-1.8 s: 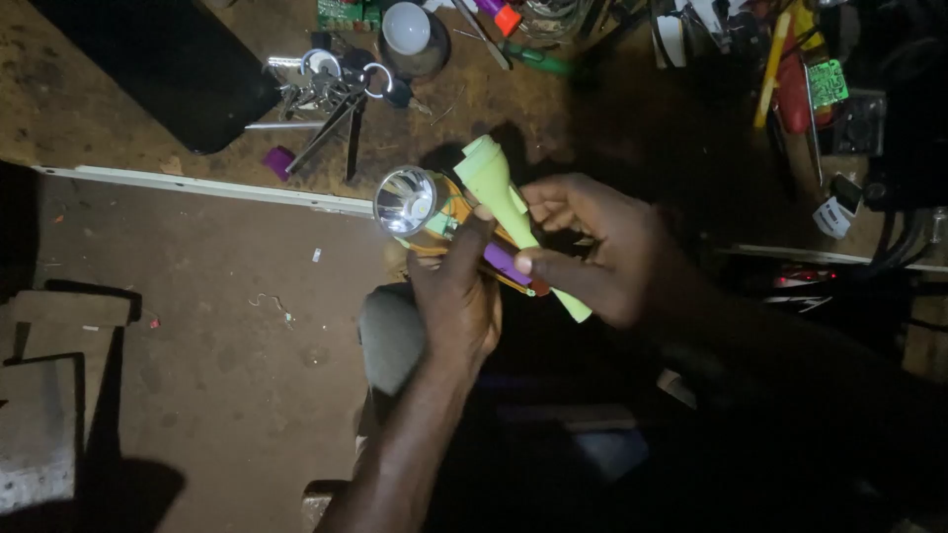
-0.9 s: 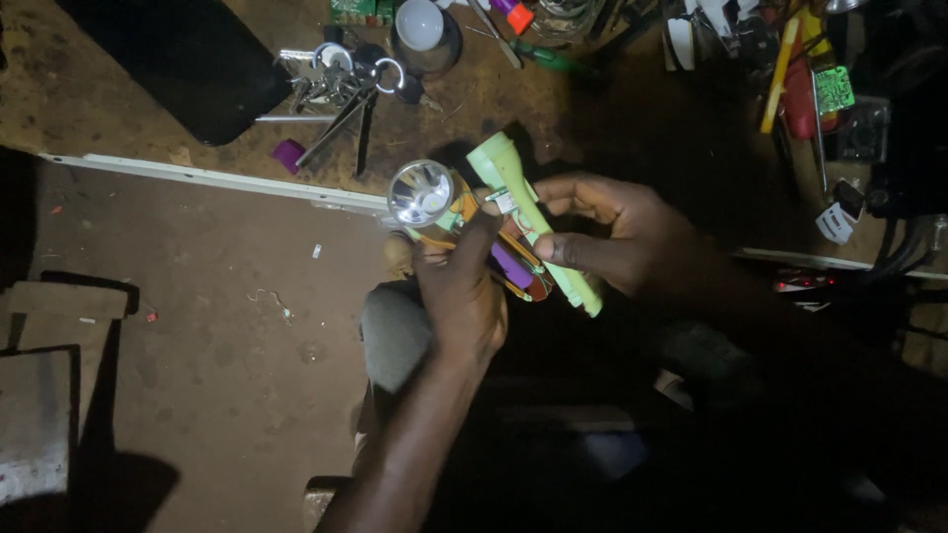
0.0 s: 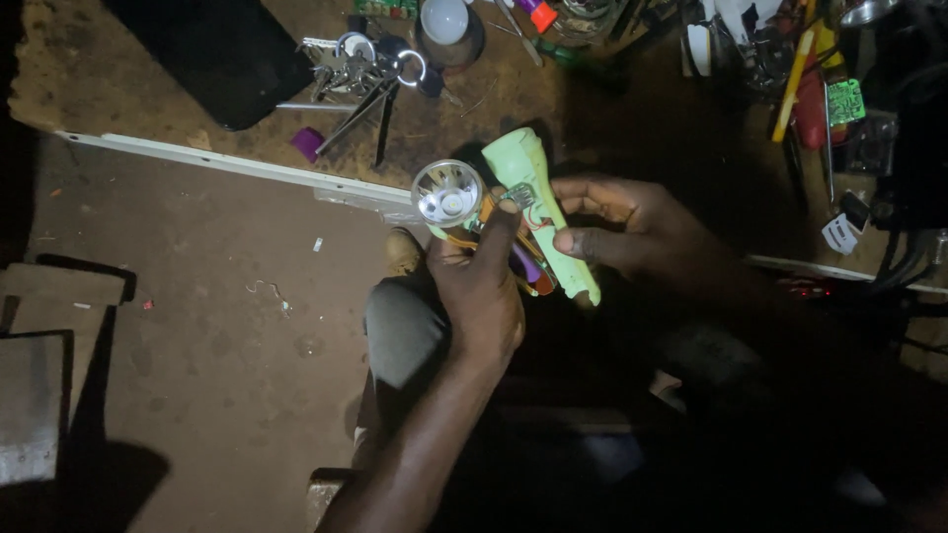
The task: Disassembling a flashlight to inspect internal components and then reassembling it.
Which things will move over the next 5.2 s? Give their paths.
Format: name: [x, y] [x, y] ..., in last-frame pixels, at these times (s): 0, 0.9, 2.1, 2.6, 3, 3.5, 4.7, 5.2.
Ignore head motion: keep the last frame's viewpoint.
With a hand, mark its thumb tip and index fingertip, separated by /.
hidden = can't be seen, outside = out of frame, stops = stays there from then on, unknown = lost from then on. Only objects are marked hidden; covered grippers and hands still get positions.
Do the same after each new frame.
orange flashlight body with reflector and purple battery: [480, 227] [481, 228] [485, 231] [462, 240] [464, 242] [474, 241] [518, 224] [512, 228]
light green flashlight casing half: [545, 219] [544, 219] [546, 238] [565, 255] [562, 254] [574, 254] [586, 199] [577, 209]
left hand: [520, 204]/[495, 182] [521, 204]/[496, 185] [516, 222]/[493, 180] [508, 248]/[499, 195] [508, 245]/[505, 196] [523, 246]/[515, 196] [489, 206]/[529, 184] [511, 225]/[512, 225]
right hand: [556, 243]/[533, 193] [560, 251]/[534, 194] [530, 281]/[554, 193] [545, 298]/[566, 221] [540, 295]/[561, 217] [558, 291]/[572, 213] [581, 234]/[547, 202] [578, 248]/[551, 191]

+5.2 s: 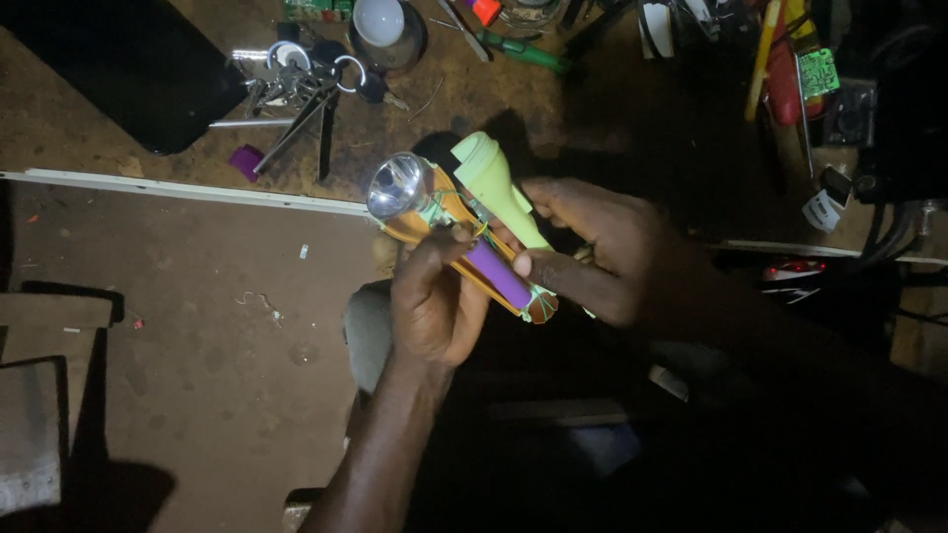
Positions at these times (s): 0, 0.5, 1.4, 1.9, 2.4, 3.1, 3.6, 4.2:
orange flashlight body with reflector and purple battery: [464, 240] [463, 235] [478, 230] [475, 226] [482, 232] [451, 240] [447, 241] [439, 244]
light green flashlight casing half: [520, 221] [530, 179] [507, 184] [505, 170] [514, 179] [511, 189] [502, 199] [494, 194]
left hand: [463, 236]/[463, 236] [395, 214]/[447, 192] [423, 207]/[471, 184] [427, 216]/[463, 179] [405, 223]/[479, 180] [468, 213]/[458, 193] [477, 215]/[463, 201] [469, 212]/[459, 212]
right hand: [519, 264]/[495, 201] [546, 184]/[508, 169] [521, 178]/[518, 146] [508, 224]/[495, 190] [532, 193]/[531, 146] [521, 203]/[515, 184] [508, 215]/[531, 186] [505, 230]/[498, 173]

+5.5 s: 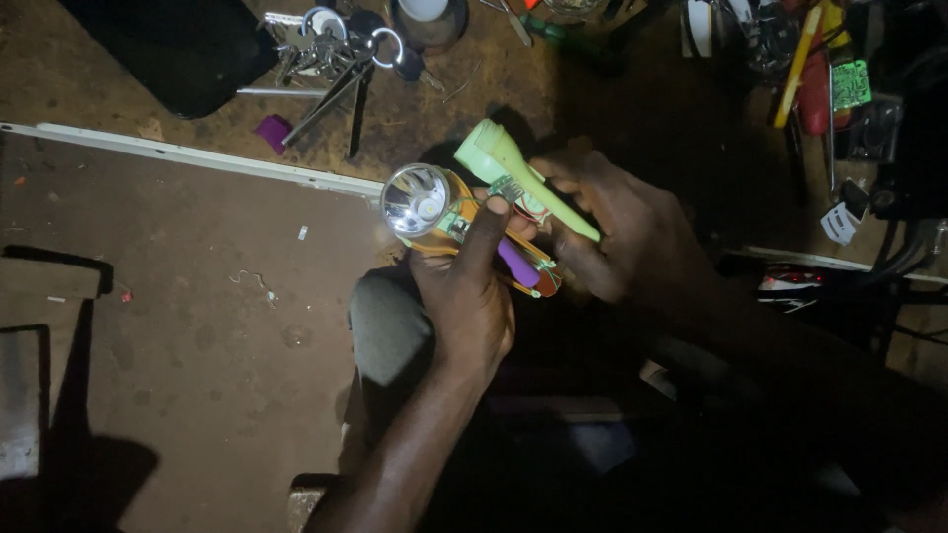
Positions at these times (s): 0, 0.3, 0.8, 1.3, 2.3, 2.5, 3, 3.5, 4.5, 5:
orange flashlight body with reflector and purple battery: [467, 232] [465, 232] [464, 232] [462, 232] [463, 234] [463, 234] [475, 232] [453, 243] [451, 266] [456, 266]
light green flashlight casing half: [529, 181] [524, 180] [524, 186] [523, 189] [517, 189] [517, 190] [535, 215] [549, 249] [542, 312] [545, 313]
left hand: [499, 200]/[499, 205] [496, 199]/[493, 200] [498, 202]/[488, 188] [492, 201]/[480, 194] [502, 201]/[493, 206] [505, 205]/[487, 191] [511, 217]/[477, 181] [516, 251]/[500, 193] [516, 272]/[518, 218] [518, 274]/[524, 224]
right hand: [548, 226]/[539, 166] [535, 234]/[534, 170] [532, 236]/[531, 167] [533, 244]/[532, 169] [547, 255]/[529, 177] [546, 258]/[528, 178] [557, 245]/[540, 182] [535, 302]/[549, 218] [532, 365]/[564, 281] [534, 358]/[572, 278]

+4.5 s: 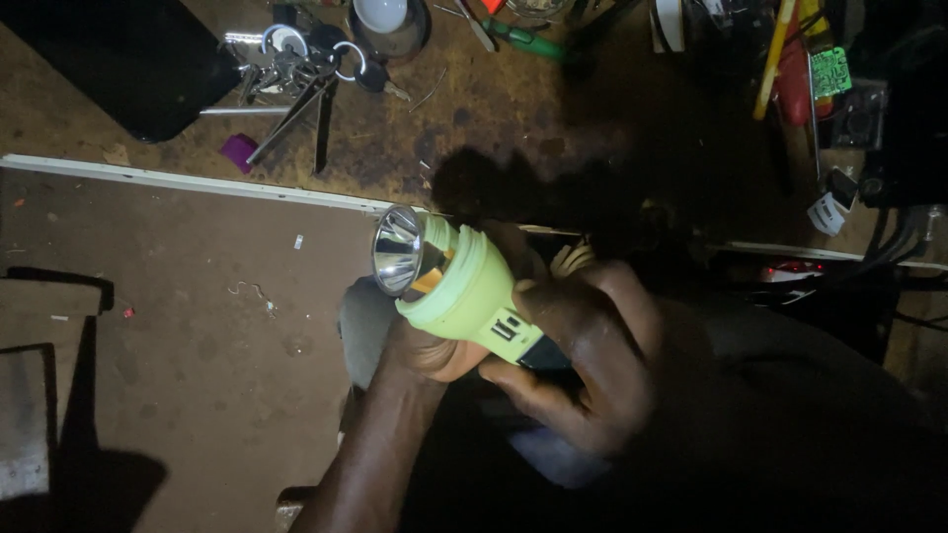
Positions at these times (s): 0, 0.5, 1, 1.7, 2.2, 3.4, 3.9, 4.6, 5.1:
orange flashlight body with reflector and purple battery: [421, 275] [426, 275] [421, 259] [464, 231] [432, 229] [435, 207] [422, 216] [438, 230] [433, 231]
light green flashlight casing half: [501, 323] [506, 323] [513, 286] [519, 219] [489, 212] [478, 200] [465, 204] [490, 225] [482, 216]
left hand: [486, 279]/[487, 224] [487, 281]/[494, 230] [483, 286]/[493, 234] [475, 228]/[458, 166] [460, 214]/[451, 177] [452, 182]/[429, 141] [436, 190]/[407, 131] [457, 203]/[443, 157] [453, 202]/[450, 144]
right hand: [492, 377]/[522, 291] [498, 369]/[530, 287] [498, 343]/[520, 248] [506, 252]/[516, 187] [477, 269]/[501, 176] outside outside unknown

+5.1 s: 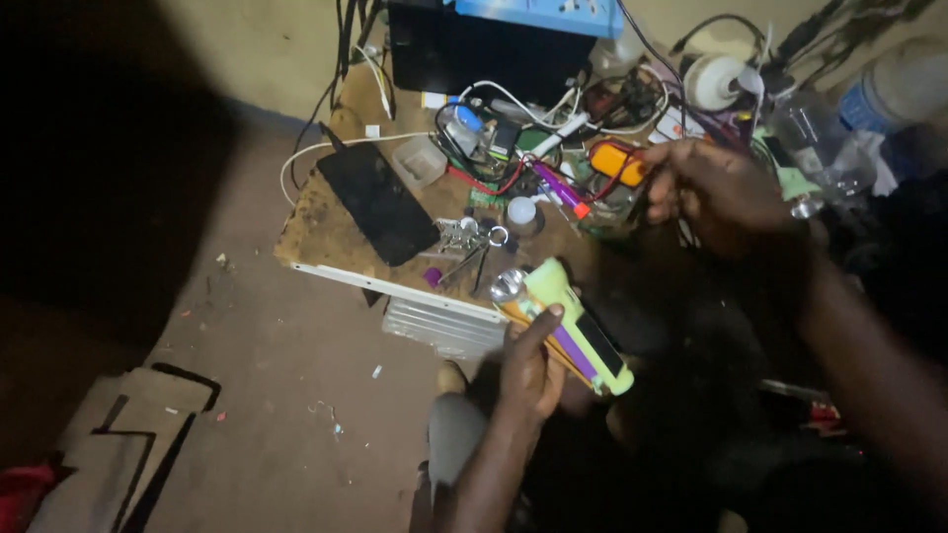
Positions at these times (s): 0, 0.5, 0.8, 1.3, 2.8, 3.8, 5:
light green flashlight casing half: [576, 323] [564, 315] [567, 319] [578, 330] [589, 341] [598, 336] [585, 321]
thin black charging cable: [647, 185] [759, 175] [798, 241] [734, 321] [632, 308] [620, 312] [611, 294]
left hand: [561, 310]/[557, 280] [545, 304]/[540, 270] [548, 307]/[547, 278] [560, 318]/[558, 284] [572, 338]/[551, 286] [591, 339]/[566, 288] [577, 316]/[557, 279]
right hand: [668, 154]/[641, 162] [766, 308]/[781, 223] [786, 351]/[732, 332] [743, 306]/[704, 291] [637, 309]/[632, 308] [626, 317]/[635, 323] [619, 310]/[613, 296]

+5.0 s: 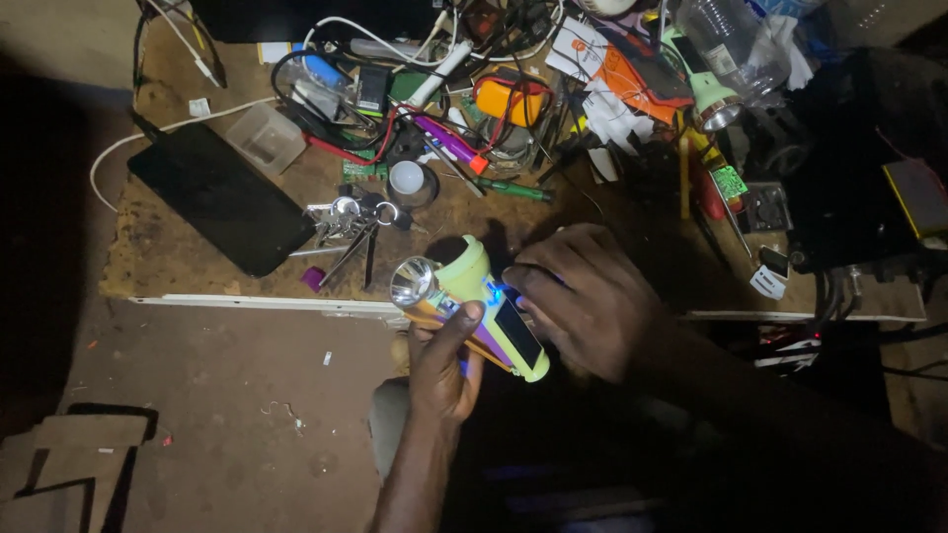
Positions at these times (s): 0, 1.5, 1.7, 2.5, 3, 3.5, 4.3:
thin black charging cable: [507, 286] hidden hidden hidden hidden [516, 260] hidden
left hand: [482, 306]/[458, 262] [485, 305]/[463, 265] [483, 304]/[463, 264] [485, 304]/[466, 264] [485, 302]/[468, 258] [479, 302]/[460, 259] [434, 290]/[446, 269]
right hand: [518, 303]/[509, 287] [510, 298]/[498, 279] [509, 298]/[496, 280] [510, 306]/[504, 289] [507, 303]/[502, 288] [533, 266]/[529, 262] [492, 342]/[490, 281]

